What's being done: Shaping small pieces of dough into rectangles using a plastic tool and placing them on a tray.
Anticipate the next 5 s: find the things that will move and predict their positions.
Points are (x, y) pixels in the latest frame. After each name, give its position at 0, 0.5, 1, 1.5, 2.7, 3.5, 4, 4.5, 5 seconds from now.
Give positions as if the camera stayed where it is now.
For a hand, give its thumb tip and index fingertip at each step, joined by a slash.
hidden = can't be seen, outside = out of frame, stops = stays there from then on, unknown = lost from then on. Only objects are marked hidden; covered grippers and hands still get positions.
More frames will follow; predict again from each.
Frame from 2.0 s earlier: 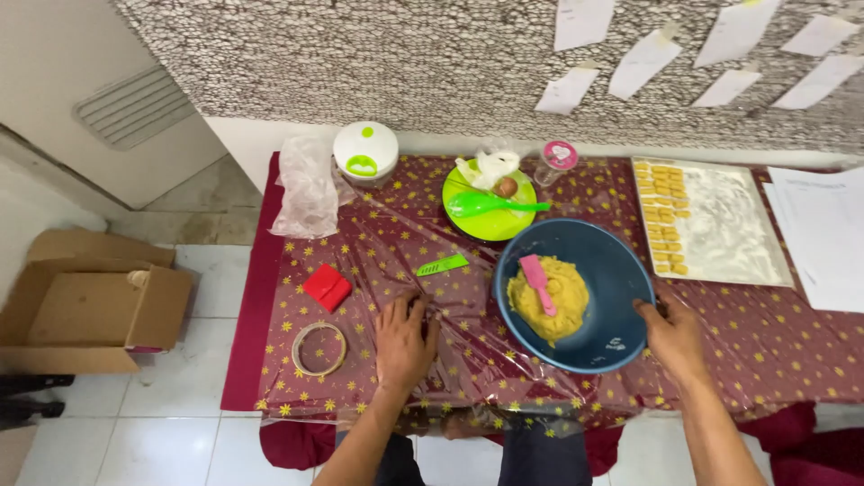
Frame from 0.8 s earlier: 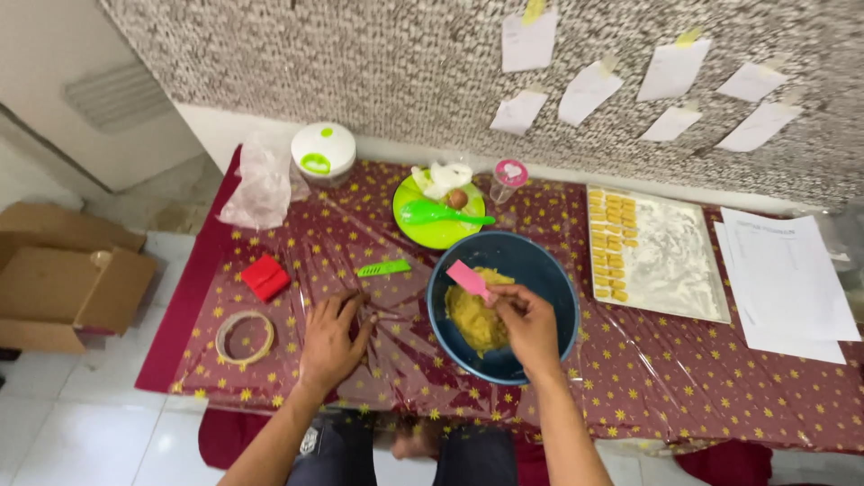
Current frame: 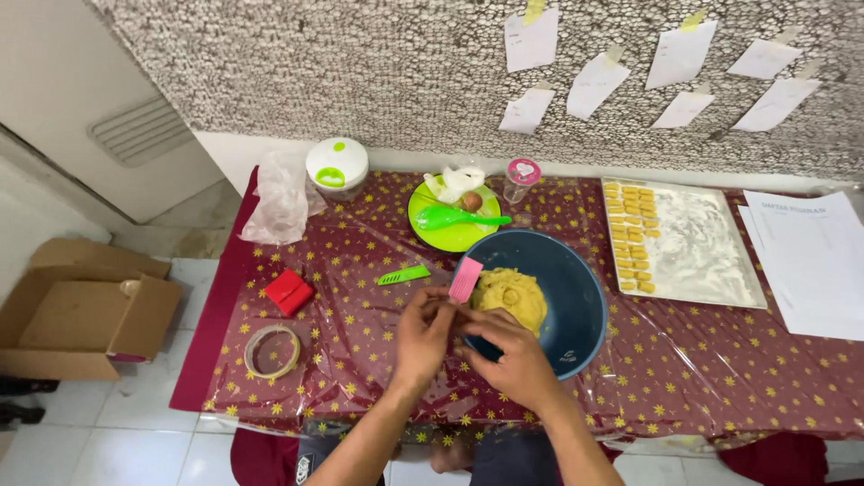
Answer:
pink ridged plastic paddle: (462, 288) (459, 285) (466, 288) (467, 291) (414, 289) (396, 284) (413, 283) (426, 284) (408, 299)
small piece of yellow dough: hidden hidden hidden (516, 284) (526, 265) (525, 267) (441, 340) hidden hidden
left hand: (449, 306)/(454, 297) (448, 301)/(449, 292) (449, 303)/(453, 285) (452, 306)/(457, 286) (408, 298)/(433, 302) (397, 281)/(414, 281) (417, 278)/(445, 283) (450, 302)/(469, 287) (411, 273)/(441, 268)
right hand: (457, 352)/(451, 328) (507, 301)/(507, 289) (510, 298)/(506, 284) (515, 291)/(510, 277) (533, 261)/(522, 251) (516, 274)/(517, 260) (464, 315)/(449, 287) (445, 369)/(433, 253) (421, 383)/(417, 268)

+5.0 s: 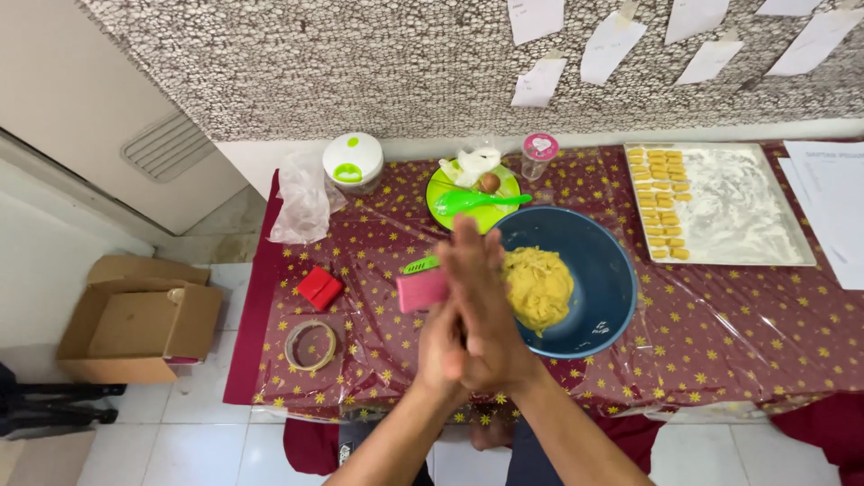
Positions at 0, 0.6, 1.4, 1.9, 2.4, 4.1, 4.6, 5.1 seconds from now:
pink ridged plastic paddle: (431, 288) (431, 281) (431, 254) (433, 258) (435, 278) (417, 259) (423, 285) (441, 290)
small piece of yellow dough: hidden hidden hidden hidden hidden (433, 295) (446, 326) (465, 341)
left hand: (431, 262)/(460, 255) (401, 274)/(459, 240) (379, 283)/(460, 210) (421, 340)/(438, 240) (413, 276)/(457, 236) (424, 247)/(455, 249) (429, 276)/(460, 266) (455, 281)/(488, 269)
right hand: (447, 370)/(434, 259) (416, 447)/(384, 310) (420, 419)/(394, 283) (410, 431)/(371, 302) (416, 450)/(382, 306) unknown

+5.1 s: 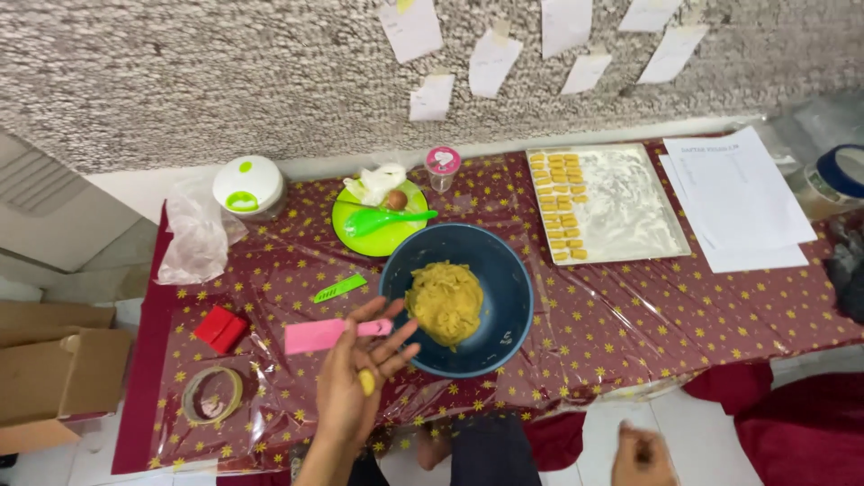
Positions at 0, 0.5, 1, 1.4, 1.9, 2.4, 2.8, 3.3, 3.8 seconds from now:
pink ridged plastic paddle: (337, 332) (393, 295) (391, 306) (379, 319) (390, 330) (357, 350) (365, 359) (393, 362) (367, 387)
left hand: (351, 321)/(387, 302) (384, 289)/(427, 258) (377, 320)/(419, 292) (356, 306)/(422, 261) (354, 331)/(419, 287) (348, 370)/(404, 317) (390, 380)/(416, 307) (371, 358)/(423, 302) (363, 409)/(429, 313)
right hand: (632, 413)/(633, 426) (366, 426)/(342, 319) outside/(343, 358) outside/(348, 347) outside/(350, 368) outside/(302, 449) outside/(316, 451) outside/(334, 446) outside/(343, 414)

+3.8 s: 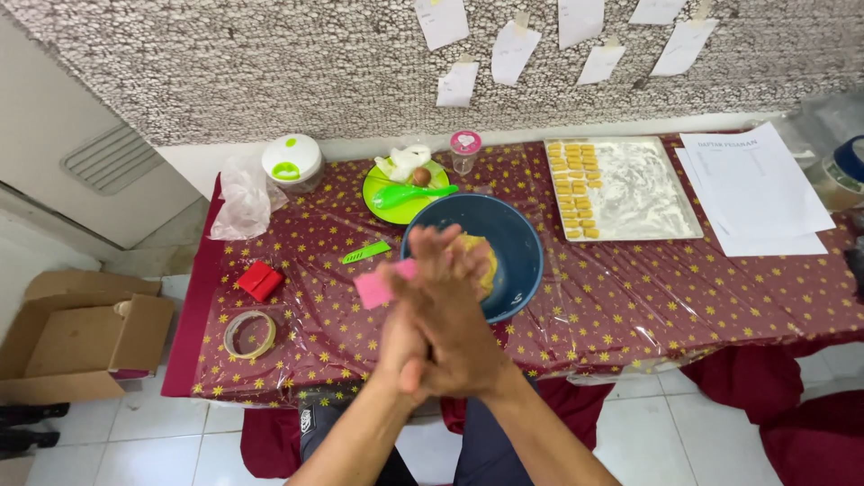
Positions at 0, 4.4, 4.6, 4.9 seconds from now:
pink ridged plastic paddle: (391, 281) (531, 260) (526, 252) (538, 217)
small piece of yellow dough: hidden (542, 315) (539, 312) (557, 279)
left hand: (388, 288)/(446, 232) (538, 267)/(546, 257) (531, 257)/(540, 247) (547, 223)/(552, 212)

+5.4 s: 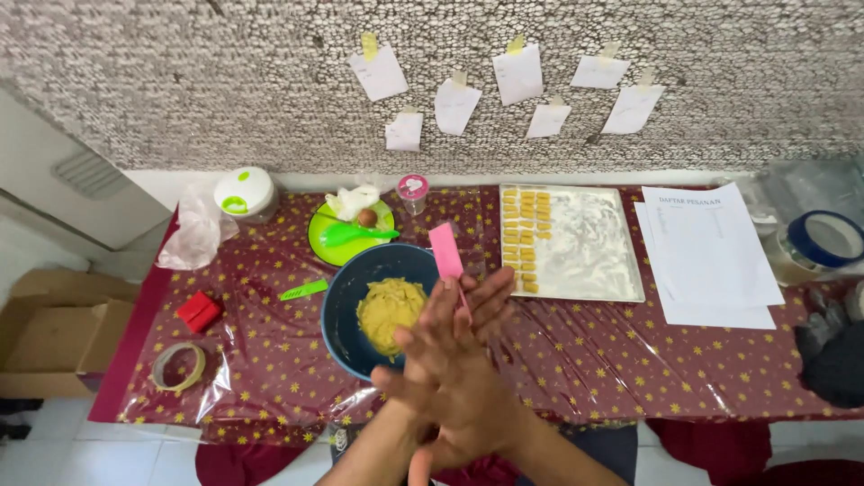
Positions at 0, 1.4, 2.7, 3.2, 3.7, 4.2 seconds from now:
pink ridged plastic paddle: (451, 267) (452, 257) (439, 311) (461, 307) (471, 309) (473, 314)
small piece of yellow dough: hidden hidden (475, 363) (465, 316) (471, 318) (470, 321)
left hand: (451, 282)/(469, 290) (424, 283)/(468, 273) (441, 326)/(457, 308) (461, 330)/(470, 311) (467, 331)/(480, 322) (472, 334)/(479, 328)
right hand: outside/(377, 379) (436, 417)/(420, 302) (475, 369)/(470, 350) (461, 324)/(457, 305) (466, 325)/(472, 278) (468, 322)/(472, 300)

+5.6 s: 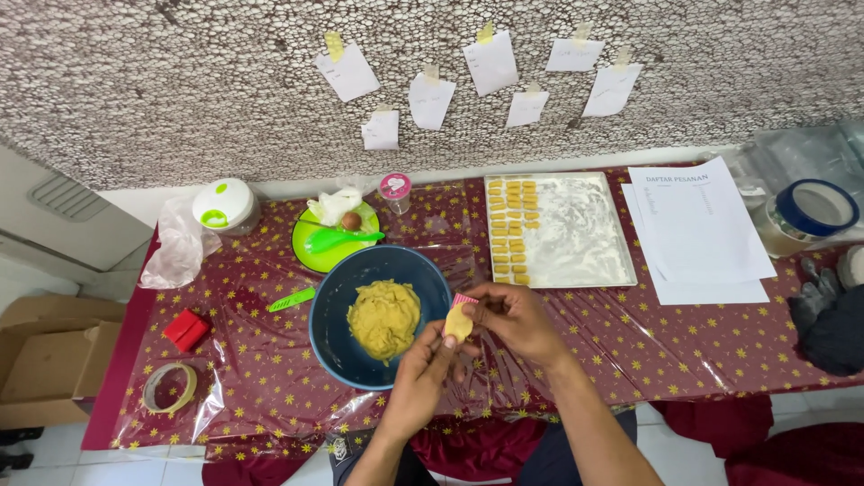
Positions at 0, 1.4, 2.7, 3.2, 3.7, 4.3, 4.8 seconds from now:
small piece of yellow dough: (459, 321) (467, 321) (460, 307) (458, 300) (466, 310) (459, 308) (451, 309)
left hand: (455, 337)/(467, 334) (468, 343)/(470, 336) (461, 338)/(466, 316) (463, 332)/(463, 309) (469, 347)/(470, 321) (461, 336)/(462, 323) (449, 330)/(457, 323)
right hand: (462, 310)/(454, 304) (455, 321)/(459, 313) (465, 302)/(456, 294) (460, 313)/(456, 285) (457, 331)/(457, 294) (449, 319)/(451, 297) (447, 307)/(442, 300)

